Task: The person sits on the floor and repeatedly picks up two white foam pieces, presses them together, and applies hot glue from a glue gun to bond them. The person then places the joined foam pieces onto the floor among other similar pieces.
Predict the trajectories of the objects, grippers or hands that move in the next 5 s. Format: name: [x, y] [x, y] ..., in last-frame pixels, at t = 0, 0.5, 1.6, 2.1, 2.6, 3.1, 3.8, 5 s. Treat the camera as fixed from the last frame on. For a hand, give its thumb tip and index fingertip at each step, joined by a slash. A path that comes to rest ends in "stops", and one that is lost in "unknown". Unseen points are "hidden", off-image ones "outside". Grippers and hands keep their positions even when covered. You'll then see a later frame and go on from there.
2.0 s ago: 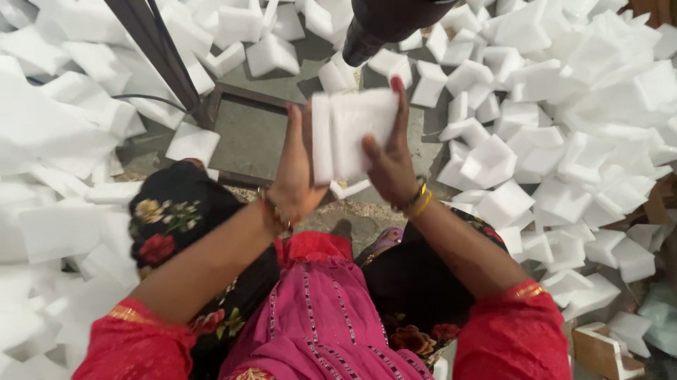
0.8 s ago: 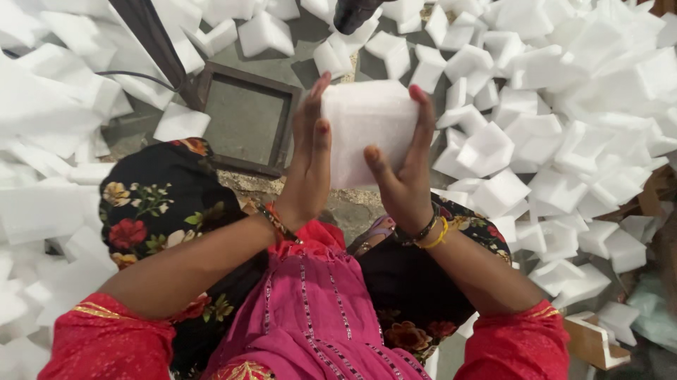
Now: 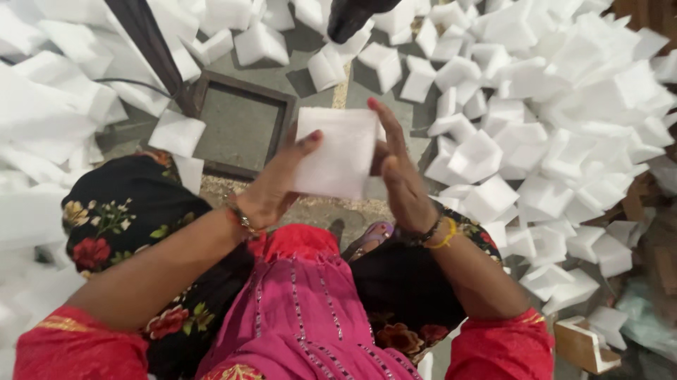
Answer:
white foam corner assembly: [334, 152] [339, 166] [395, 137] hidden hidden hidden hidden hidden
white L-shaped foam piece: [331, 175] [331, 175] [331, 175] [331, 175] [285, 155] [302, 178] hidden hidden
flat white foam square: hidden hidden hidden hidden hidden [270, 131] [296, 165] [289, 157]
left hand: [316, 139]/[325, 128] [291, 146]/[328, 142] [262, 104]/[281, 102] [4, 144]/outside [69, 206]/outside [251, 169]/[257, 146] [298, 174]/[292, 117] [291, 177]/[280, 118]
right hand: [361, 170]/[383, 107] [359, 163]/[363, 141] [427, 147]/[428, 141] [333, 181]/[330, 167] [329, 182]/[315, 162] [341, 201]/[382, 170] [329, 210]/[397, 142] [328, 217]/[383, 159]

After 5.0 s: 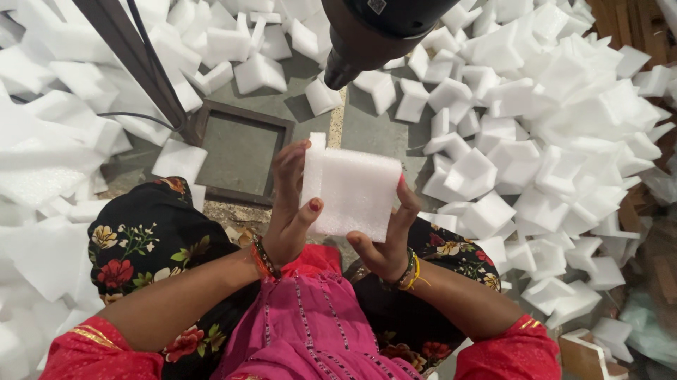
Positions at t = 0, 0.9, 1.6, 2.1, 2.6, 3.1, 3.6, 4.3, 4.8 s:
white L-shaped foam piece: [359, 193] [354, 156] [349, 110] [355, 182] [359, 168] [354, 168] [359, 170] [354, 86] [345, 177]
flat white foam square: [313, 179] [318, 144] [316, 84] [317, 175] [320, 166] [314, 168] [321, 174] [319, 72] [309, 176]
left hand: [317, 198]/[305, 144] [291, 135]/[324, 107] [274, 58]/[313, 27] [314, 190]/[316, 134] [349, 228]/[310, 123] [337, 189]/[309, 122] [290, 145]/[316, 124] [292, 39]/[327, 33] [305, 177]/[312, 136]
right hand: [350, 235]/[400, 179] [365, 163]/[380, 125] [372, 96]/[372, 65] [359, 209]/[402, 161] [371, 190]/[393, 135] [347, 204]/[392, 147] [362, 171]/[389, 138] [367, 73]/[389, 39] [356, 189]/[381, 158]

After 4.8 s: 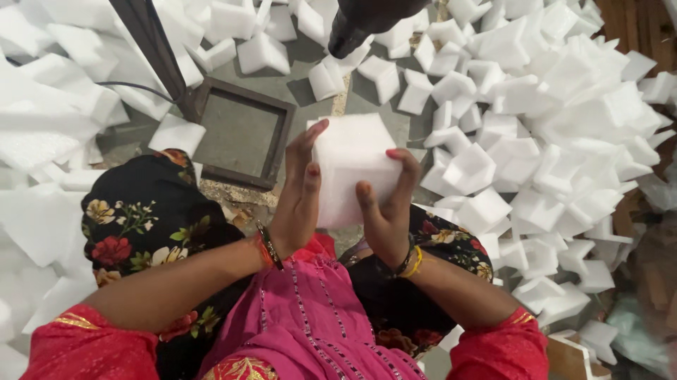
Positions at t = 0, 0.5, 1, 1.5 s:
white L-shaped foam piece: [357, 167] [354, 164] [367, 216] [371, 216]
flat white foam square: [316, 164] [309, 163] [336, 218] [343, 213]
left hand: [314, 164]/[323, 122] [339, 221]/[328, 143] [339, 260]/[358, 213] [355, 250]/[371, 172]
right hand: [362, 181]/[390, 151] [367, 204]/[388, 174] [369, 196]/[374, 168] [367, 173]/[358, 177]

